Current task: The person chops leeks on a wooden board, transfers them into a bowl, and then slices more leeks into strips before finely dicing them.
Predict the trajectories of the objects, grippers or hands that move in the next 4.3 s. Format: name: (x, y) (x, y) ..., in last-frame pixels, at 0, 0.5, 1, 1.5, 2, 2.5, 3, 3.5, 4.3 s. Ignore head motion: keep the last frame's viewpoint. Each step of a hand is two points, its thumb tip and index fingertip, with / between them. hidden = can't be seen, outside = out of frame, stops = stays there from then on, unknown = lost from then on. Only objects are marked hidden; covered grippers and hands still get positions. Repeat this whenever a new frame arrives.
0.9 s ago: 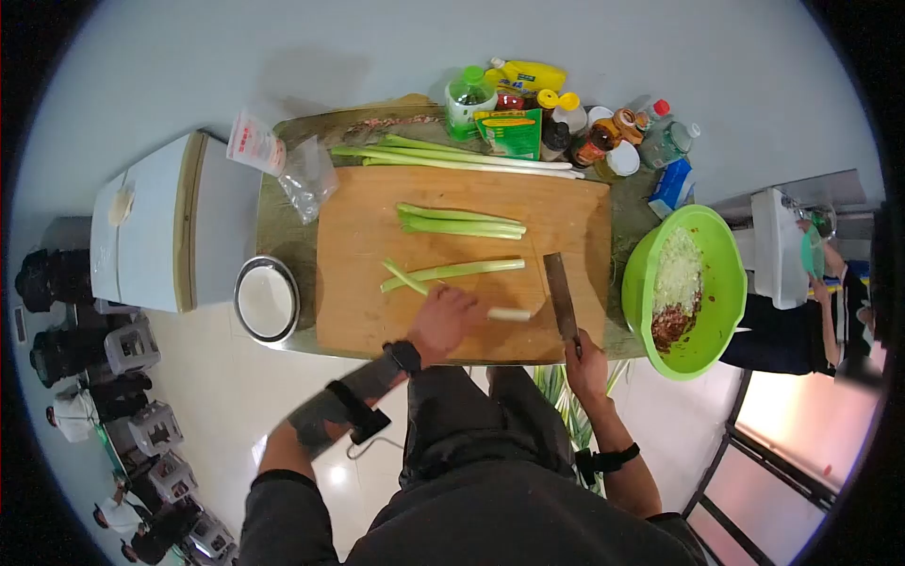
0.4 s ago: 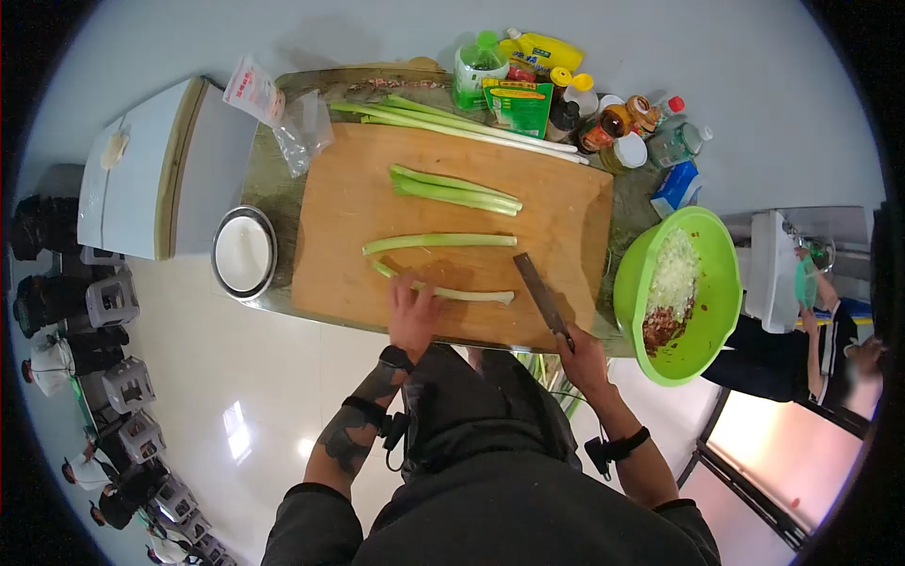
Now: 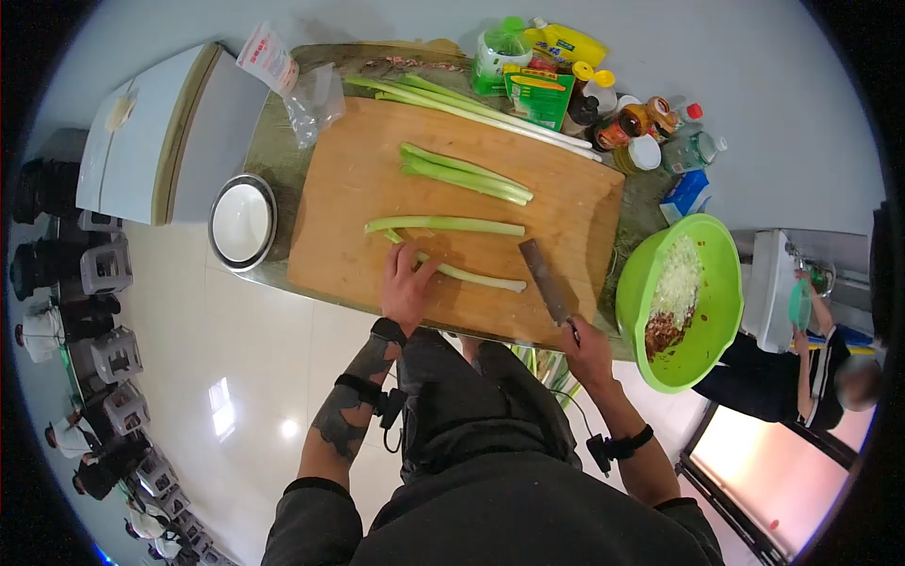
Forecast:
kitchen cleaver: (546, 284) (533, 274) (524, 272) (501, 281) (592, 279) (531, 294) (479, 261) (477, 256) (478, 274)
thin pale leek stalk: (450, 270) (463, 267) (467, 271) (488, 266) (542, 250) (467, 264) stops
left hand: (426, 281)/(436, 258) (442, 265)/(443, 249) (436, 273)/(436, 258) (462, 287)/(465, 270) (527, 266)/(537, 239) (462, 283)/(468, 259) (464, 278)/(464, 263) (463, 275)/(463, 259) (451, 287)/(456, 268)
right hand: (564, 329)/(568, 330) (557, 319)/(560, 315) (549, 321)/(552, 314) (518, 329)/(523, 321) (589, 327)/(590, 327) (552, 335)/(555, 329) (516, 297)/(521, 289) (515, 282)/(519, 276) (510, 296)/(516, 291)

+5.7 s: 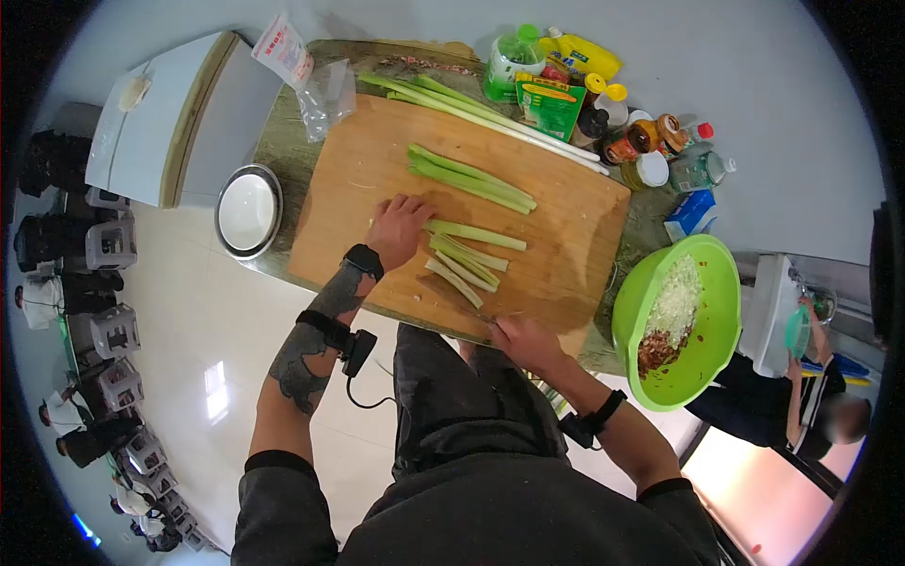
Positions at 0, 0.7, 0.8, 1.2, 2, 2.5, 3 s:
kitchen cleaver: (455, 297) (489, 256) (483, 255) (438, 253) (471, 276) (492, 293) (468, 264)
thin pale leek stalk: (465, 266) (496, 233) stops
thick light green leek stalk: (450, 228) (443, 274) (447, 272) (448, 263) (454, 270) (454, 271) (448, 276)
left hand: (411, 230)/(431, 207) (415, 272)/(426, 253) (419, 268)/(421, 249) (421, 260)/(418, 244) (441, 272)/(428, 237) (431, 264)/(426, 240) (423, 284)/(418, 270)
right hand: (492, 330)/(500, 327) (518, 295)/(527, 296) (513, 295)/(523, 296) (468, 276)/(477, 276) (517, 318)/(523, 313) (529, 336)/(534, 331) (476, 320)/(486, 311)

